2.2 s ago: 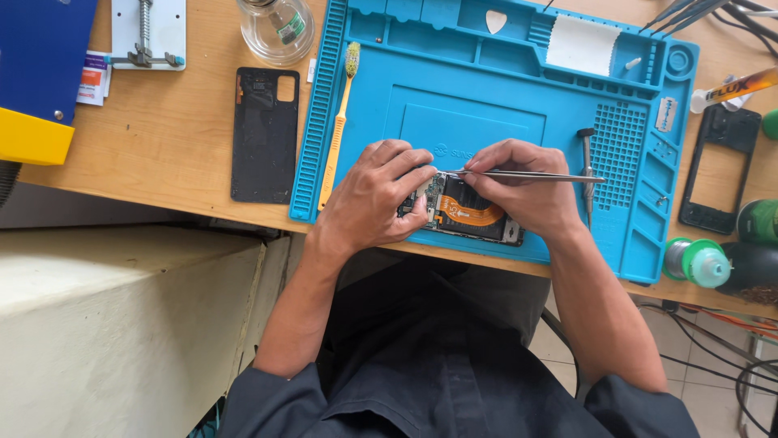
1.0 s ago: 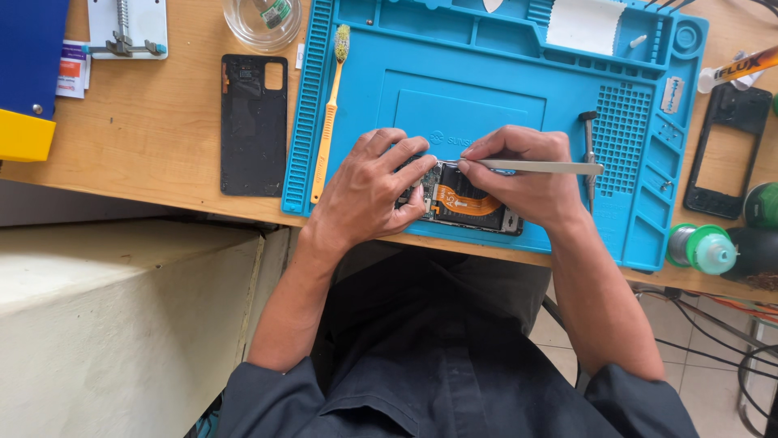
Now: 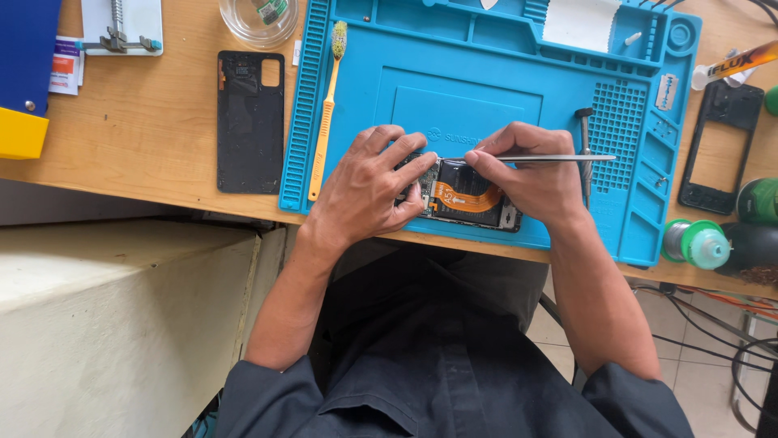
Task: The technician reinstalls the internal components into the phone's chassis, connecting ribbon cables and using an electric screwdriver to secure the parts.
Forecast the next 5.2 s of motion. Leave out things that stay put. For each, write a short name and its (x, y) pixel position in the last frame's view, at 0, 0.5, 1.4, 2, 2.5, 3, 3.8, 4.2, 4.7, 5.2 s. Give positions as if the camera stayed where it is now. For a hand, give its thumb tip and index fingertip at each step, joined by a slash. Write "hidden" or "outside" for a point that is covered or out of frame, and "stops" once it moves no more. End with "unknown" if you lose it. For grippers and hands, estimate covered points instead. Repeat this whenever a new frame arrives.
opened smartphone with orange ribbon cable: (457, 195) (457, 195) (465, 194) (470, 194) (469, 194) (469, 194) (469, 194) (470, 193) (476, 192) (476, 194)
metal tweezers: (541, 158) (533, 160) (591, 165) (619, 171) (625, 175) (622, 186) (592, 227) (600, 225) (745, 166) outside
left hand: (412, 187)/(434, 159) (414, 187)/(437, 158) (464, 219)/(439, 160) (466, 219)/(440, 162) stops
right hand: (473, 155)/(483, 156) (468, 151)/(481, 158) (515, 159)/(528, 169) (541, 165)/(554, 175) (548, 166)/(561, 180) (551, 168)/(563, 183) (545, 188)/(561, 207) (550, 186)/(565, 207) (665, 123)/(683, 121) outside

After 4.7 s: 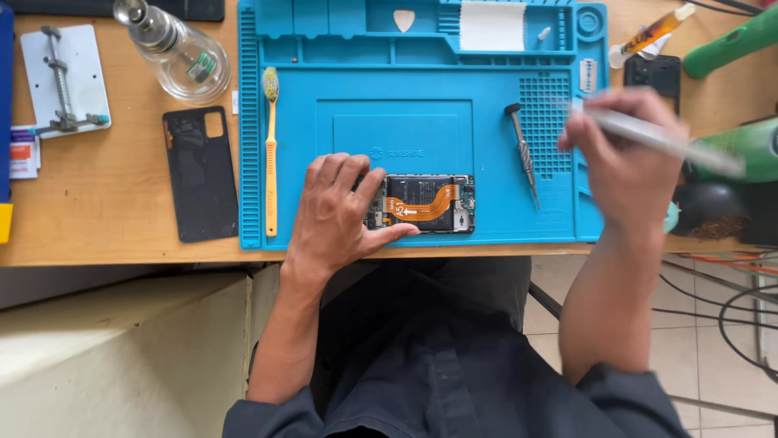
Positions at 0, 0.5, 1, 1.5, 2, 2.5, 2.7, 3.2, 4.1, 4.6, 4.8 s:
black phone midframe: (653, 80) (653, 80) (653, 80) (653, 80) (653, 80) (653, 80) (653, 80) (653, 80) (653, 80) (506, 155) (335, 242)
metal tweezers: (650, 136) outside outside hidden hidden hidden hidden hidden hidden hidden hidden
small silver precision screwdriver: (523, 152) (523, 152) (523, 152) (523, 152) (618, 92) outside outside outside hidden hidden hidden
left hand: (418, 229)/(378, 174) (418, 226)/(382, 177) (418, 227)/(381, 177) (402, 218)/(370, 159) (357, 209)/(363, 160) (366, 205)/(366, 166) (369, 207)/(367, 167) (373, 208)/(369, 168) (360, 202)/(365, 162) (310, 205)/(344, 158) (309, 206)/(343, 156)
right hand: (572, 109)/(590, 105) outside (556, 12)/(556, 7) (525, 107)/(557, 118) (616, 95)/(612, 105) outside outside outside (624, 111)/(695, 94) unknown

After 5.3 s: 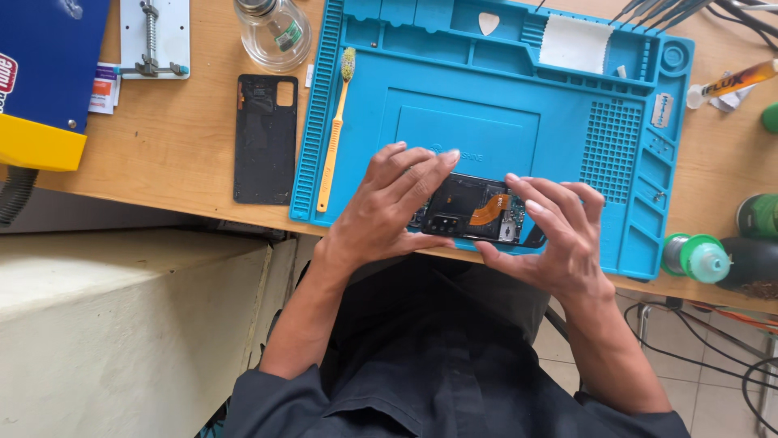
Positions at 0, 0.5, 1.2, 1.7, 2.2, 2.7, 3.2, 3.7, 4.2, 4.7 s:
black phone midframe: (480, 213) (474, 213) (473, 198) (476, 201) (471, 253) (462, 250) (476, 202) (473, 193) (471, 193) (473, 205)
left hand: (462, 249)/(454, 160) (432, 255)/(419, 166) (427, 242)/(412, 161) (425, 233)/(419, 168) (406, 247)/(417, 253) (400, 248)/(410, 250) (413, 219)/(404, 184) (420, 202)/(404, 157) (419, 203)/(408, 162) (419, 207)/(407, 167)
right hand: (472, 240)/(525, 201) (492, 258)/(543, 182) (492, 250)/(526, 173) (493, 249)/(533, 184) (513, 276)/(523, 276) (514, 261)/(518, 272) (512, 235)/(543, 221) (512, 226)/(534, 210) (507, 222)/(541, 177) (508, 234)/(526, 194)

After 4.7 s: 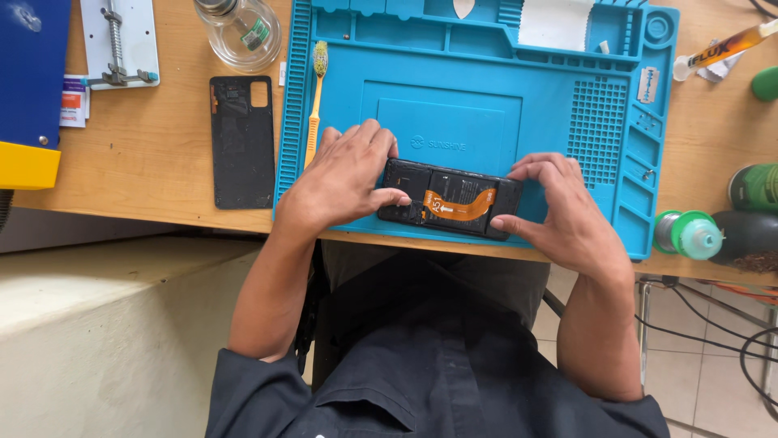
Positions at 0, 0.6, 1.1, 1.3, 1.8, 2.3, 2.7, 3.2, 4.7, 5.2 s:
opened smartphone with orange ribbon cable: (449, 200) (469, 240) (477, 265) (472, 267) (468, 274) (478, 267) (481, 261) (482, 249) (487, 249) (498, 252)
black phone midframe: (449, 200) (469, 241) (476, 271) (471, 274) (466, 289) (476, 281) (480, 277) (481, 271) (506, 292) (520, 297)
left hand: (404, 201)/(389, 161) (416, 248)/(420, 234) (422, 286)/(427, 271) (411, 292)/(421, 277) (397, 296)/(409, 280) (411, 296)/(420, 278) (433, 302)/(437, 283) (470, 292)/(472, 276) (493, 279)/(504, 269) (509, 286)/(521, 272)
right hand: (495, 223)/(512, 181) (509, 244)/(541, 215) (570, 269)/(545, 262) (562, 276)/(539, 267) (575, 305)/(544, 286) (552, 295)/(546, 269) (527, 272)/(527, 261) (479, 276)/(498, 255) (525, 304)/(521, 276) (528, 315)/(524, 284)

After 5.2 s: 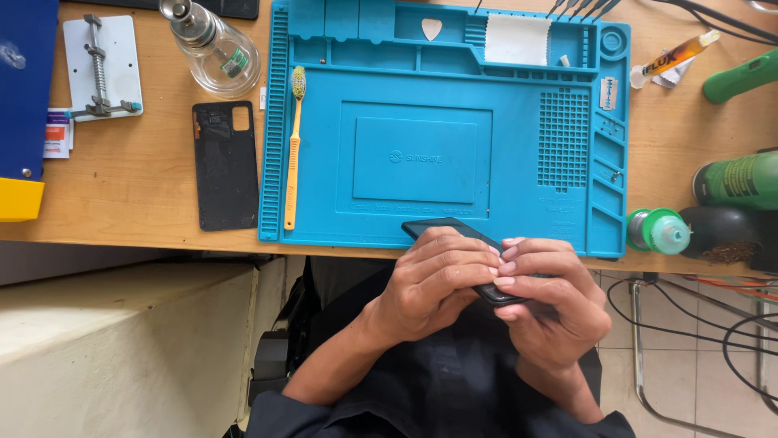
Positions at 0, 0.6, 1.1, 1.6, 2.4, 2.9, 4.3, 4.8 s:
opened smartphone with orange ribbon cable: (473, 255) (480, 258) (490, 258) (469, 241) (462, 236) (461, 236) (426, 241) (476, 265)
black phone midframe: (496, 298) (494, 289) (493, 281) (469, 249) (462, 244) (461, 244) (426, 247) (479, 284)
left hand: (484, 288)/(496, 274) (481, 285)/(489, 269) (483, 273)/(479, 228) (436, 247)/(436, 236) (436, 246)/(436, 238) (438, 247)/(438, 239) (439, 252)/(422, 224) (496, 277)/(492, 257)
right hand: (504, 315)/(500, 285) (514, 298)/(514, 275) (545, 295)/(544, 277) (524, 260)/(537, 232) (510, 245)/(516, 241) (492, 241)/(500, 240) (428, 249)/(452, 245) (526, 309)/(507, 272)

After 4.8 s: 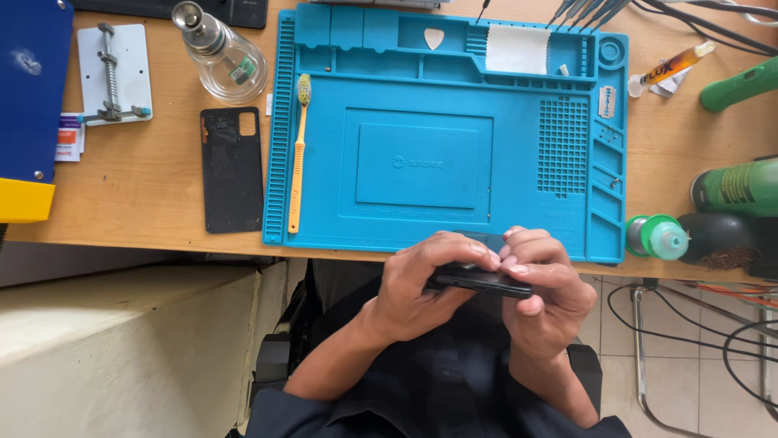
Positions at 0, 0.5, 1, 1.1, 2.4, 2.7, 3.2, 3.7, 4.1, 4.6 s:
opened smartphone with orange ribbon cable: (477, 268) (512, 268) (518, 272) (515, 272) (487, 239) (457, 218) stops
black phone midframe: (480, 286) (514, 286) (523, 290) (517, 293) (487, 239) (457, 218) stops
green electric screwdriver: (740, 85) (740, 85) (740, 85) (740, 85) (740, 85) (740, 85) (740, 85) (740, 85) (772, 67) (762, 216)
left hand: (496, 280)/(493, 260) (527, 293)/(523, 274) (538, 298)/(530, 278) (533, 299)/(524, 280) (430, 238)/(430, 214) (409, 207)/(403, 179) (434, 247)/(410, 188) stops
right hand: (526, 310)/(507, 274) (568, 302)/(537, 284) (553, 312)/(533, 288) (554, 316)/(528, 289) (509, 243)/(573, 193) (476, 245)/(512, 185) (500, 222)/(527, 167) (745, 131)/outside (728, 64)/outside outside/(718, 216)

